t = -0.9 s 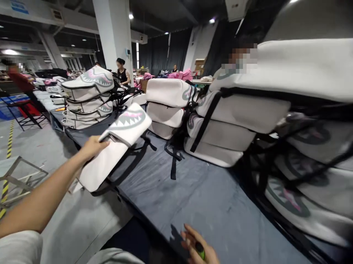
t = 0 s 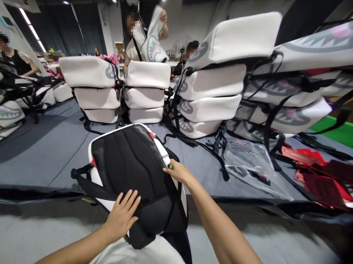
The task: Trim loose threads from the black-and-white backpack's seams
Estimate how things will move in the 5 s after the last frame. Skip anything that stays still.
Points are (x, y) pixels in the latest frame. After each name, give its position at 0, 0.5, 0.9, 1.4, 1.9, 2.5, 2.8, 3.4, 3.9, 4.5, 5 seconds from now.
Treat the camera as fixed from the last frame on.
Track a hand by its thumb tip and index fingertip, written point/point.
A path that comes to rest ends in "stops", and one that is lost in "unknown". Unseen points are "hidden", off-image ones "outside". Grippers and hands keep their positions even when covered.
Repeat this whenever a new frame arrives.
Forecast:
black-and-white shark-print backpack: (135, 183) (133, 186) (137, 178) (134, 174) (127, 173) (125, 167) (124, 165) (124, 165) (124, 164) (127, 167) (127, 169)
green pen-shaped tool: (170, 166) (172, 184) (182, 187) (233, 195) (177, 163) (171, 162) (170, 160) (171, 159) (169, 157) (171, 159) (179, 165)
left hand: (133, 217)/(140, 200) (160, 163)/(151, 156) (146, 139)/(139, 136) (151, 162)/(147, 152) (154, 169)/(152, 162) (155, 165)/(152, 163) (155, 165)/(152, 163) (155, 165)/(152, 162) (155, 165)/(151, 162) (155, 165)/(151, 162) (154, 166)/(146, 161)
right hand: (166, 171)/(169, 168) (167, 180)/(169, 181) (176, 177)/(173, 182) (223, 182)/(226, 190) (170, 158)/(170, 162) (161, 160)/(162, 162) (161, 158)/(162, 162) (161, 156)/(162, 162) (160, 155)/(161, 161) (160, 157)/(161, 161) (166, 160)/(168, 157)

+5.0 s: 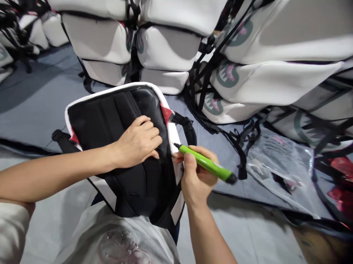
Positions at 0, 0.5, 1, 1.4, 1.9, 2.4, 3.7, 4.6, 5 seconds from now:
black-and-white shark-print backpack: (126, 150) (152, 189) (150, 196) (151, 190) (149, 184) (145, 176) (142, 174) (144, 177) (151, 183)
green pen-shaped tool: (205, 163) (177, 169) (153, 174) (164, 182) (168, 162) (160, 157) (161, 158) (161, 159) (148, 156)
left hand: (163, 153)/(152, 145) (152, 165)/(148, 157) (136, 145)/(145, 121) (145, 155)/(164, 126) (150, 147)/(165, 126) (150, 143)/(164, 125) (149, 141)/(163, 126) (143, 146)/(159, 122) (128, 150)/(149, 119)

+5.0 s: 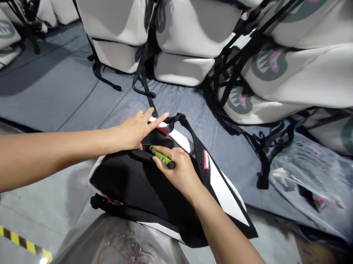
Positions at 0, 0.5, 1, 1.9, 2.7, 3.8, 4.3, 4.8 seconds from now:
black-and-white shark-print backpack: (163, 187) (169, 192) (171, 192) (161, 188) (159, 185) hidden hidden hidden
green pen-shaped tool: (162, 157) (162, 160) (151, 155) (149, 151) (147, 151) (325, 204) (337, 202) (349, 200)
left hand: (139, 147)/(166, 114) (134, 139)/(164, 116) (131, 137)/(162, 115) stops
right hand: (154, 157)/(150, 148) (155, 160)/(151, 150) (144, 155)/(141, 145) (141, 149)/(138, 143) (142, 149)/(137, 143) (314, 199)/(299, 185) (275, 177)/(281, 180) (319, 184)/(307, 182)

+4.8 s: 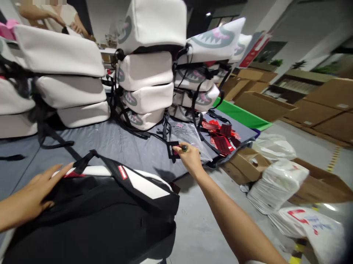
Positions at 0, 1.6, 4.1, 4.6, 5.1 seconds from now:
green pen-shaped tool: (184, 149) (44, 219) hidden hidden hidden
right hand: (175, 149)/(174, 150) (43, 218)/(36, 223) unknown

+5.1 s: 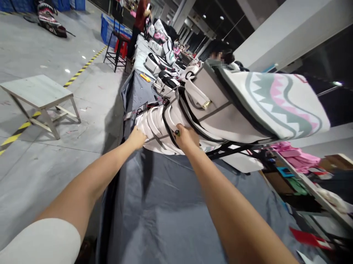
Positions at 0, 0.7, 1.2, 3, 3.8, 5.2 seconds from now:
stack of white shark-print backpacks: (168, 128) outside hidden hidden hidden hidden
right hand: (177, 134)/(176, 130) outside unknown

